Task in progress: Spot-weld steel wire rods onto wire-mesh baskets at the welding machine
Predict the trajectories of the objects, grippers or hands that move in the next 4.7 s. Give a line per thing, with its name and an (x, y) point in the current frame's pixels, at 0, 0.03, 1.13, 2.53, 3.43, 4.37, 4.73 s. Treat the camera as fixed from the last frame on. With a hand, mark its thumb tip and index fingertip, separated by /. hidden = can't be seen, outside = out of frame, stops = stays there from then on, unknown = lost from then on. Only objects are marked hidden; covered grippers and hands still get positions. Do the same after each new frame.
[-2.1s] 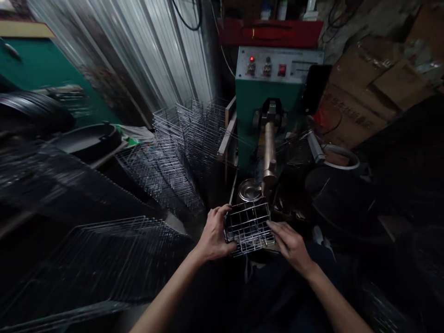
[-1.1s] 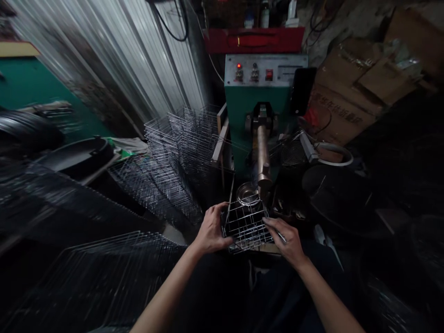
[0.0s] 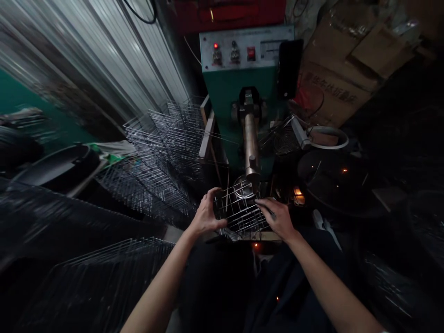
wire-mesh basket: (241, 210) (241, 210) (241, 196) (281, 213) (281, 211) (274, 206) (271, 200)
thin steel wire rods: (269, 212) (269, 212) (267, 198) hidden hidden hidden hidden
right hand: (259, 205)/(253, 201) (259, 205)/(253, 202) (261, 196)/(260, 197) (271, 231)/(258, 224) (271, 229)/(259, 226) (265, 216)/(255, 216) (262, 206)/(251, 206)

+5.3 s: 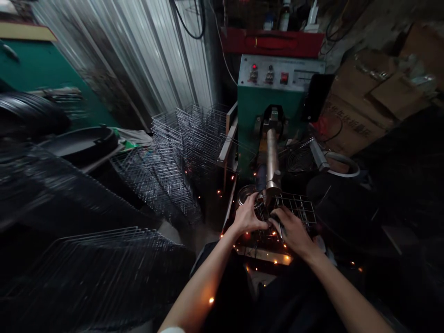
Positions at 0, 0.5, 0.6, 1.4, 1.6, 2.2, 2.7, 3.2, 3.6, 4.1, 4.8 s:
wire-mesh basket: (284, 217) (283, 216) (283, 216) (276, 210) (272, 210) (268, 215) (247, 218) (273, 238) (287, 233) (289, 226) (287, 224)
thin steel wire rods: hidden hidden hidden hidden hidden (294, 239) (288, 247) (285, 263) hidden hidden hidden
left hand: (267, 224)/(259, 192) (268, 224)/(260, 193) (269, 224)/(259, 193) (264, 213)/(257, 183) (264, 213)/(258, 182) (246, 236)/(242, 204) (226, 233)/(222, 204) (252, 255)/(249, 213) (267, 247)/(261, 209) (268, 237)/(260, 203) (269, 235)/(261, 201)
right hand: (273, 218)/(269, 218) (273, 218)/(270, 218) (273, 218)/(271, 217) (276, 208)/(273, 209) (275, 208)/(271, 210) (288, 235)/(294, 235) (292, 252)/(284, 248) (268, 257)/(260, 258) (280, 248)/(264, 239) (276, 237)/(265, 232) (277, 233)/(266, 229)

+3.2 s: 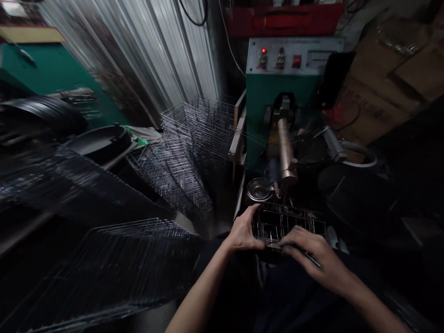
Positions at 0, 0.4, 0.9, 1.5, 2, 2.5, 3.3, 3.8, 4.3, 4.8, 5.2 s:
wire-mesh basket: (288, 228) (300, 224) (302, 217) (301, 215) (295, 206) (299, 202) (290, 199) (288, 201) (278, 210) (294, 231) (307, 224)
left hand: (267, 244)/(262, 204) (280, 237)/(273, 200) (281, 228)/(272, 195) (282, 226)/(273, 194) (278, 213)/(269, 185) unknown
right hand: (285, 246)/(276, 247) (294, 238)/(278, 230) (290, 227)/(279, 223) (291, 223)/(280, 220) (286, 210)/(276, 208) (286, 204)/(284, 203) (285, 197)/(284, 199) (313, 214)/(314, 206) (307, 238)/(300, 226) (285, 246)/(278, 245) (302, 238)/(286, 230)

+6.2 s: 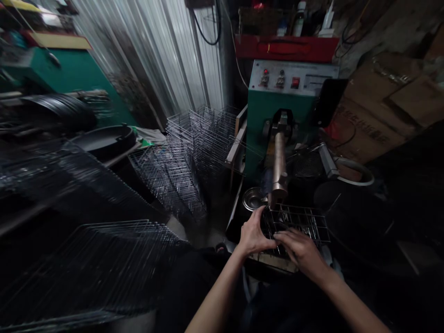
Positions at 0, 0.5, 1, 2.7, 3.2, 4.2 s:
wire-mesh basket: (295, 231) (291, 230) (289, 220) (281, 213) (277, 214) (289, 211)
left hand: (275, 243)/(266, 205) (276, 240)/(265, 204) (273, 228)/(263, 196) (270, 217)/(263, 188) (254, 197)/(256, 195) (286, 224)/(272, 223)
right hand: (285, 241)/(273, 237) (285, 237)/(273, 234) (283, 225)/(269, 221) (278, 212)/(276, 214) (292, 188)/(291, 190) (296, 186)/(297, 196)

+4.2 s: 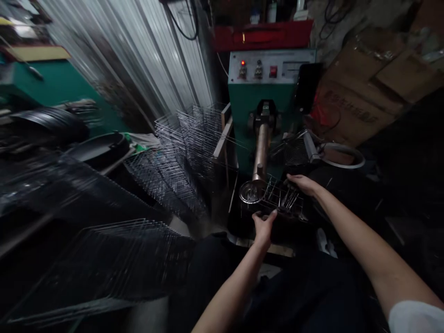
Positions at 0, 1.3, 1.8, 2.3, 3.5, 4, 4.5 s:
wire-mesh basket: (279, 199) (278, 252) (290, 265) (274, 252) hidden (280, 294) (279, 313)
left hand: (276, 211)/(264, 212) (113, 253)/(92, 250) (164, 191)/(154, 184) (228, 146)/(230, 140) unknown
right hand: (284, 175)/(286, 184) (284, 229)/(283, 222) (320, 239)/(310, 225) (311, 233)/(308, 227) (343, 165)/(332, 160) unknown

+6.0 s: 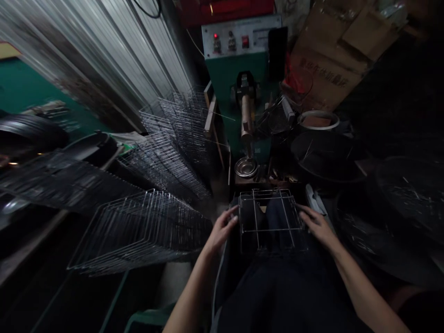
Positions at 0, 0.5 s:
left hand: (236, 214)/(235, 203) (211, 216)/(196, 190)
right hand: (302, 211)/(297, 205) (294, 205)/(295, 177)

